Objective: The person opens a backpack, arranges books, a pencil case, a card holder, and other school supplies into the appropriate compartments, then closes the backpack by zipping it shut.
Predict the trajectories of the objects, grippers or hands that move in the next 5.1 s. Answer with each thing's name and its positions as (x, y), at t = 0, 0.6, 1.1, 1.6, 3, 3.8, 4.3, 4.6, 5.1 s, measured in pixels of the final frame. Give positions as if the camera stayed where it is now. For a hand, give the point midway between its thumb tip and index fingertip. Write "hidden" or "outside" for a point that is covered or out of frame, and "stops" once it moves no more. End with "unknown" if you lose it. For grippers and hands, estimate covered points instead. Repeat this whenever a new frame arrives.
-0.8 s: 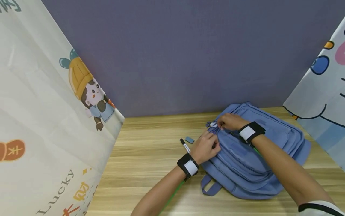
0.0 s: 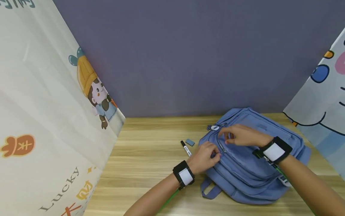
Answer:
left hand: (221, 156) (222, 145) (225, 148) (225, 148) (242, 161) (241, 161) (243, 158) (250, 149) (208, 130)
right hand: (224, 141) (229, 151) (231, 154) (243, 165) (271, 182) (295, 167) (281, 157) (252, 156) (262, 138)

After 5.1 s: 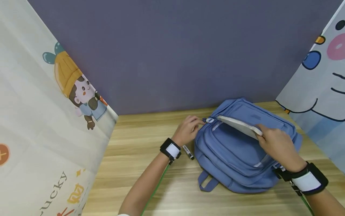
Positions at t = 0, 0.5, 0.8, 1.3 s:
black and white marker pen: (188, 151) (187, 151) (187, 152) (190, 137)
left hand: (204, 126) (185, 147) (186, 149) (190, 135)
right hand: (259, 132) (269, 125) (268, 123) (266, 121)

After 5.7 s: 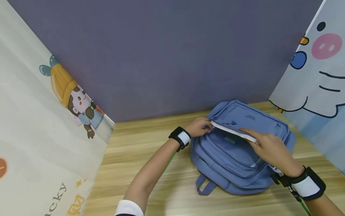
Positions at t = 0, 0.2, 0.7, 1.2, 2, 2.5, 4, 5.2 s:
left hand: (213, 130) (205, 125) (225, 126) (289, 166) (288, 168) (284, 169) (266, 182) (241, 167)
right hand: (246, 136) (239, 147) (251, 148) (278, 140) (283, 144) (277, 143) (265, 166) (249, 168)

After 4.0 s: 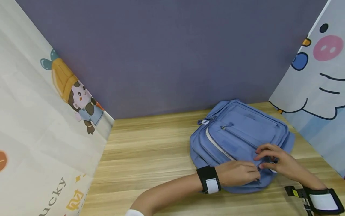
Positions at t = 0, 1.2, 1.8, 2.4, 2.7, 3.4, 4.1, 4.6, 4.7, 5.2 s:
left hand: (262, 182) (238, 166) (221, 152) (207, 136) (207, 130) (210, 137) (207, 130) (210, 124) (212, 123) (215, 121)
right hand: (262, 166) (246, 168) (245, 171) (246, 172) (244, 172) (222, 150) (216, 144) (216, 147) (216, 149) (220, 153)

